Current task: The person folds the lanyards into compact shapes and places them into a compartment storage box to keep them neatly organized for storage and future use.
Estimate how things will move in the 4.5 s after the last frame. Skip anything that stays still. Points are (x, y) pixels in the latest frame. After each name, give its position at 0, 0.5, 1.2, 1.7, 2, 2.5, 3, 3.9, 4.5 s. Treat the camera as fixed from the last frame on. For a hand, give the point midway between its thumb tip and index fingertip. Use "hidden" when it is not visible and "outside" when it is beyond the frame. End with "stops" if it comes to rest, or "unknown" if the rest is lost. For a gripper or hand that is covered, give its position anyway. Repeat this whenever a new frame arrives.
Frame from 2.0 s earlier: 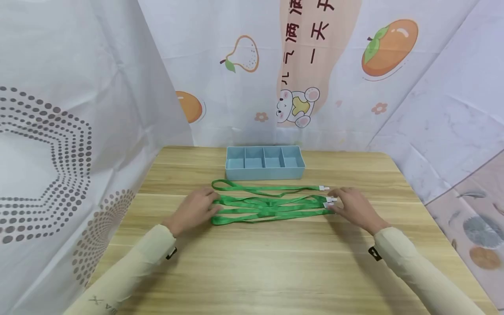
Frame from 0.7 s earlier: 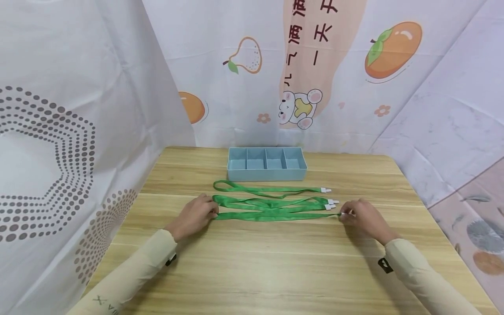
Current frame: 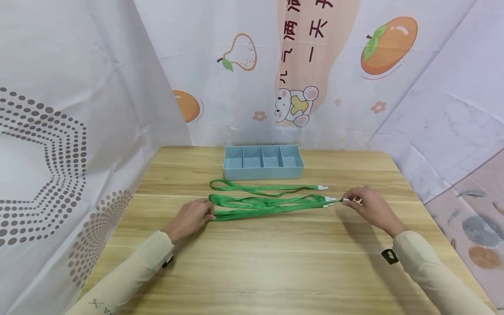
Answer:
green lanyard with white clip: (276, 211) (276, 203) (299, 191) (283, 177) (283, 169) (281, 157) (281, 152) (287, 151) (286, 140)
left hand: (211, 220) (207, 214) (262, 183) (287, 148) (291, 143) (280, 137) (286, 150) (278, 182) (286, 154)
right hand: (344, 204) (344, 189) (303, 148) (285, 129) (284, 116) (286, 92) (283, 87) (301, 69) (297, 68)

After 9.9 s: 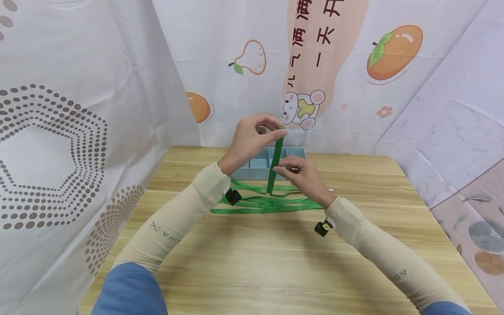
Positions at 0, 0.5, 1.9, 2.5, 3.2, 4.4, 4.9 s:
green lanyard with white clip: (276, 164) (285, 171) (292, 149) (292, 149) (292, 152) (290, 161) (287, 165)
left hand: (284, 129) (286, 153) (283, 164) (284, 161) (291, 164) (287, 175) (286, 177)
right hand: (274, 169) (284, 157) (298, 132) (298, 132) (293, 135) (291, 147) (286, 166)

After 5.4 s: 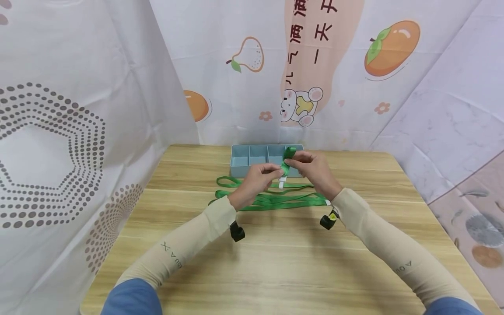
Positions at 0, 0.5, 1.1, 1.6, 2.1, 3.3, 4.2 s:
green lanyard with white clip: (287, 161) (285, 167) (285, 167) (282, 164) (279, 165) (280, 168) (283, 174)
left hand: (283, 172) (280, 166) (282, 166) (278, 169) (276, 167) (278, 171) (260, 170)
right hand: (285, 161) (287, 162) (287, 164) (283, 164) (284, 168) (283, 172) (283, 176)

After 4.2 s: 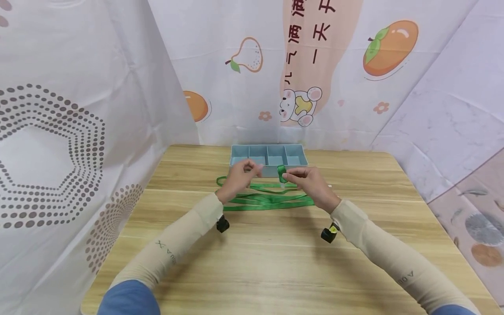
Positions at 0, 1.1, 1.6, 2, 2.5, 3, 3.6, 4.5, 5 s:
green lanyard with white clip: (282, 174) (286, 178) (286, 179) (290, 168) (293, 152) (294, 147) (295, 152) (290, 160) (290, 159)
left hand: (259, 170) (229, 166) stops
right hand: (282, 176) (286, 179) (287, 180) (290, 170) (293, 153) (294, 148) (296, 154) (292, 159) (291, 159)

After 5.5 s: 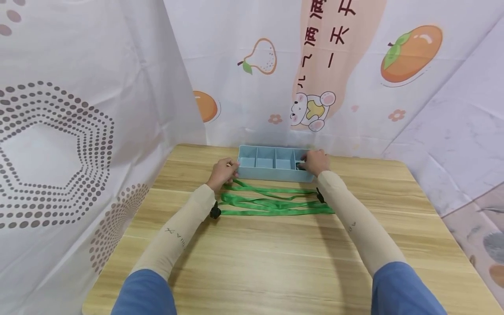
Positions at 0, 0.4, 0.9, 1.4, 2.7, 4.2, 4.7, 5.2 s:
green lanyard with white clip: (276, 213) (276, 213) (276, 213) (276, 213) (276, 213) (276, 212) (284, 201) (318, 193)
left hand: (236, 166) (236, 167) (236, 167) (236, 169) (228, 204) (213, 203) (218, 207) (262, 186)
right hand: (300, 163) (304, 162) (306, 169) (307, 182) (322, 212) (334, 218) (334, 180) (321, 138)

